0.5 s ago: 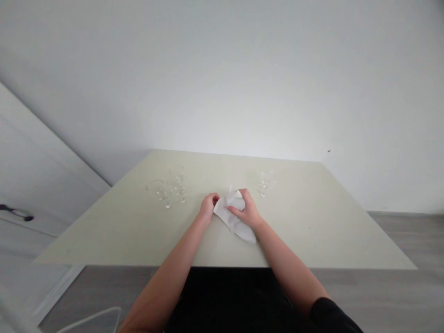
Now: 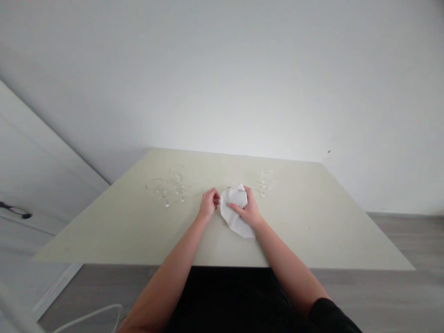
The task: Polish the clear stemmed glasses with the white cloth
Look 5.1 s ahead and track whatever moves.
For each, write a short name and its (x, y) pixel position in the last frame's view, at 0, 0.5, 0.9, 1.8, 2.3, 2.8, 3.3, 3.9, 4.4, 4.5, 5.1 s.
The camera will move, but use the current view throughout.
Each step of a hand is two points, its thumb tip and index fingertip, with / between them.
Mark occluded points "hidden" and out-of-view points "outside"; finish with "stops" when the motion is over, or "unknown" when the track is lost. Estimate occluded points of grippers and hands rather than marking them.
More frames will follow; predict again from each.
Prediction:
white cloth: (235, 212) (236, 202) (236, 211) (239, 222) (240, 224) (240, 211) (233, 218) (237, 232) (237, 229) (233, 227) (238, 234)
left hand: (219, 191)/(217, 201) (222, 194)/(220, 201) (211, 190)/(210, 196) (218, 191)/(217, 200) (217, 191)/(217, 200) (224, 193)/(220, 199) (228, 196)/(226, 194) (223, 199)/(232, 191) (226, 202)/(231, 192) (228, 202)/(230, 192) (223, 205)/(232, 192)
right hand: (230, 204)/(238, 189) (241, 196)/(239, 185) (237, 198)/(234, 194) (231, 210)/(234, 209) (230, 212)/(228, 209) (240, 191)/(238, 192) (225, 206)/(226, 206) (228, 212)/(221, 217) (225, 213)/(222, 218) (224, 212)/(223, 213) (225, 217)/(221, 224)

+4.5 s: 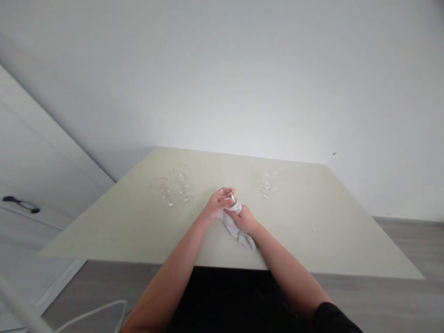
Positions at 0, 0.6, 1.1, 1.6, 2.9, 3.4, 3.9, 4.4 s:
white cloth: (236, 228) (241, 234) (237, 226) (232, 225) hidden hidden (240, 227) (237, 206)
clear stemmed glass: (230, 201) (231, 201) (225, 196) (229, 196) (269, 193) stops
left hand: (232, 202)/(233, 192) (226, 205)/(235, 192) (219, 196)/(227, 186) (234, 207)/(229, 185) (281, 203)/(269, 188) (279, 201)/(269, 187) (250, 186)/(240, 177) (198, 195)/(185, 199)
right hand: (227, 212)/(226, 213) (228, 217)/(224, 224) (232, 205)/(228, 209) (236, 196)/(232, 199) unknown

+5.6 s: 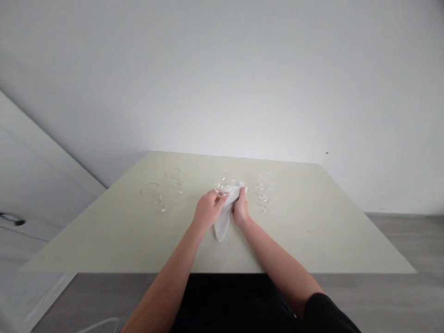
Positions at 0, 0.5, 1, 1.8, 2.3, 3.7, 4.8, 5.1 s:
white cloth: (226, 210) hidden hidden (226, 224) (226, 224) hidden (231, 230) (228, 229)
clear stemmed glass: (224, 188) (224, 197) (220, 206) (217, 202) (217, 202) (219, 198) (221, 209) (218, 207)
left hand: (231, 197)/(225, 205) (219, 206)/(217, 205) (210, 201)/(207, 208) (206, 195)/(208, 203) unknown

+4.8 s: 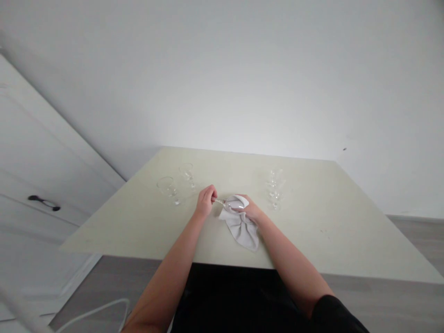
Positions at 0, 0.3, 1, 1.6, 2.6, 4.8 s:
white cloth: (240, 224) (237, 223) (236, 223) (234, 199) (236, 220) hidden
clear stemmed glass: (231, 203) (229, 201) (228, 201) (228, 194) (228, 192) (237, 172)
left hand: (215, 189)/(214, 199) (213, 187)/(213, 197) (213, 185)/(213, 196) (226, 188)/(224, 194) (223, 191)/(230, 184) (249, 175)/(239, 160)
right hand: (228, 208)/(230, 204) (228, 207)/(227, 201) (226, 208)/(227, 204) (235, 192)/(235, 190) (228, 204)/(225, 209) unknown

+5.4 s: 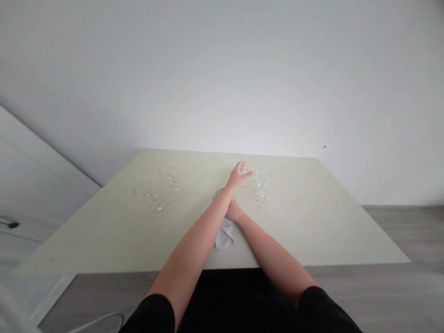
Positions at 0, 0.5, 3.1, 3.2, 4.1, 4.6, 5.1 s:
white cloth: (225, 229) (225, 229) hidden (224, 214) (221, 217) (222, 215) (222, 213)
clear stemmed glass: (171, 179) (171, 179) (219, 199) stops
left hand: (254, 174)/(247, 163) (253, 173)/(244, 161) (209, 206)/(207, 206) (211, 208)/(209, 208) (205, 194)/(209, 199) (205, 195)/(209, 198) (203, 191)/(207, 197)

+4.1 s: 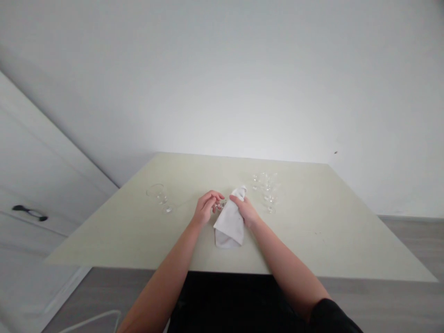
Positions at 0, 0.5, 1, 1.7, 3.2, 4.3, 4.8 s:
left hand: (216, 197)/(219, 202) (216, 198)/(219, 201) (214, 193)/(217, 200) (215, 195)/(218, 202) (211, 195)/(207, 201) stops
right hand: (229, 196)/(230, 199) (230, 195)/(232, 197) (227, 200)/(232, 198) (230, 196)/(233, 197) (228, 204)/(230, 199) (225, 210)/(231, 204) (225, 211)/(231, 205)

